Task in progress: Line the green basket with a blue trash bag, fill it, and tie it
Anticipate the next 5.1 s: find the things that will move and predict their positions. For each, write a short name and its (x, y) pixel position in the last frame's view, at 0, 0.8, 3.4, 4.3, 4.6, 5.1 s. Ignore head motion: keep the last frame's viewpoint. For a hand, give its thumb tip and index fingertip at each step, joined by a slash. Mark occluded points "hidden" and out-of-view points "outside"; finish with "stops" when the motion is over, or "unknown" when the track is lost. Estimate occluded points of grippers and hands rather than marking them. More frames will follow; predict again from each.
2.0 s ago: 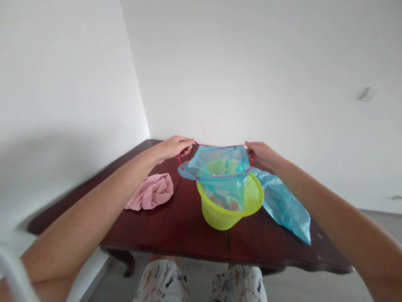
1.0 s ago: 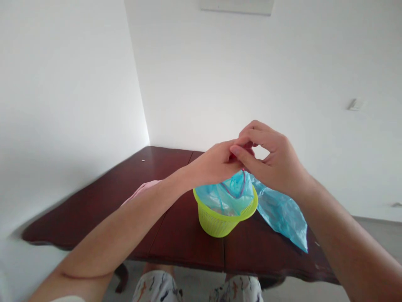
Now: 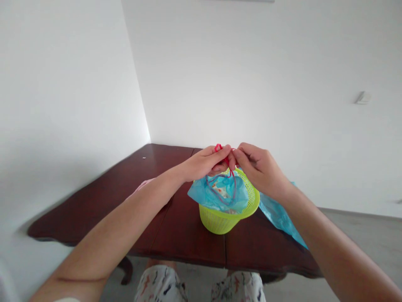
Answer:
filled blue drawstring trash bag: (220, 191) (230, 200) (235, 139) (221, 159) stops
empty blue drawstring trash bag: (280, 216) (280, 216) (280, 216) (277, 194) (285, 212) (298, 237)
left hand: (238, 143)/(228, 168) (242, 170)/(256, 170) unknown
right hand: (230, 148)/(237, 167) (237, 164)/(226, 184) (234, 142)/(235, 130) (266, 215)/(270, 202) (283, 234)/(277, 228) (257, 227)/(258, 223)

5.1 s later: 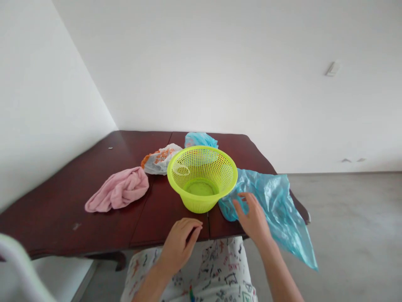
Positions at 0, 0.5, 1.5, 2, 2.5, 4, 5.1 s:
empty blue drawstring trash bag: (271, 204) (260, 221) (295, 252) (265, 13) (212, 126) (229, 155) (192, 232)
left hand: (199, 229)/(203, 230) (225, 223)/(228, 222) unknown
right hand: (236, 201)/(238, 197) (244, 220)/(240, 222) outside/(380, 111) outside (271, 85)/(264, 92) (261, 105)/(252, 111) (246, 181)/(248, 187)

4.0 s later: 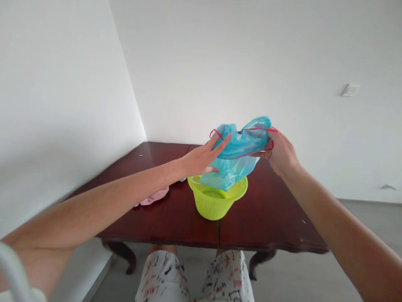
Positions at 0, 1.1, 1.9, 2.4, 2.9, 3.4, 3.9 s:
empty blue drawstring trash bag: (235, 156) (217, 199) (217, 177) (217, 177) (217, 173) (222, 172) (222, 173)
left hand: (223, 176)/(230, 135) (190, 178)/(190, 169) (197, 161)/(195, 162) unknown
right hand: (264, 127)/(258, 130) (253, 188)/(256, 195) unknown

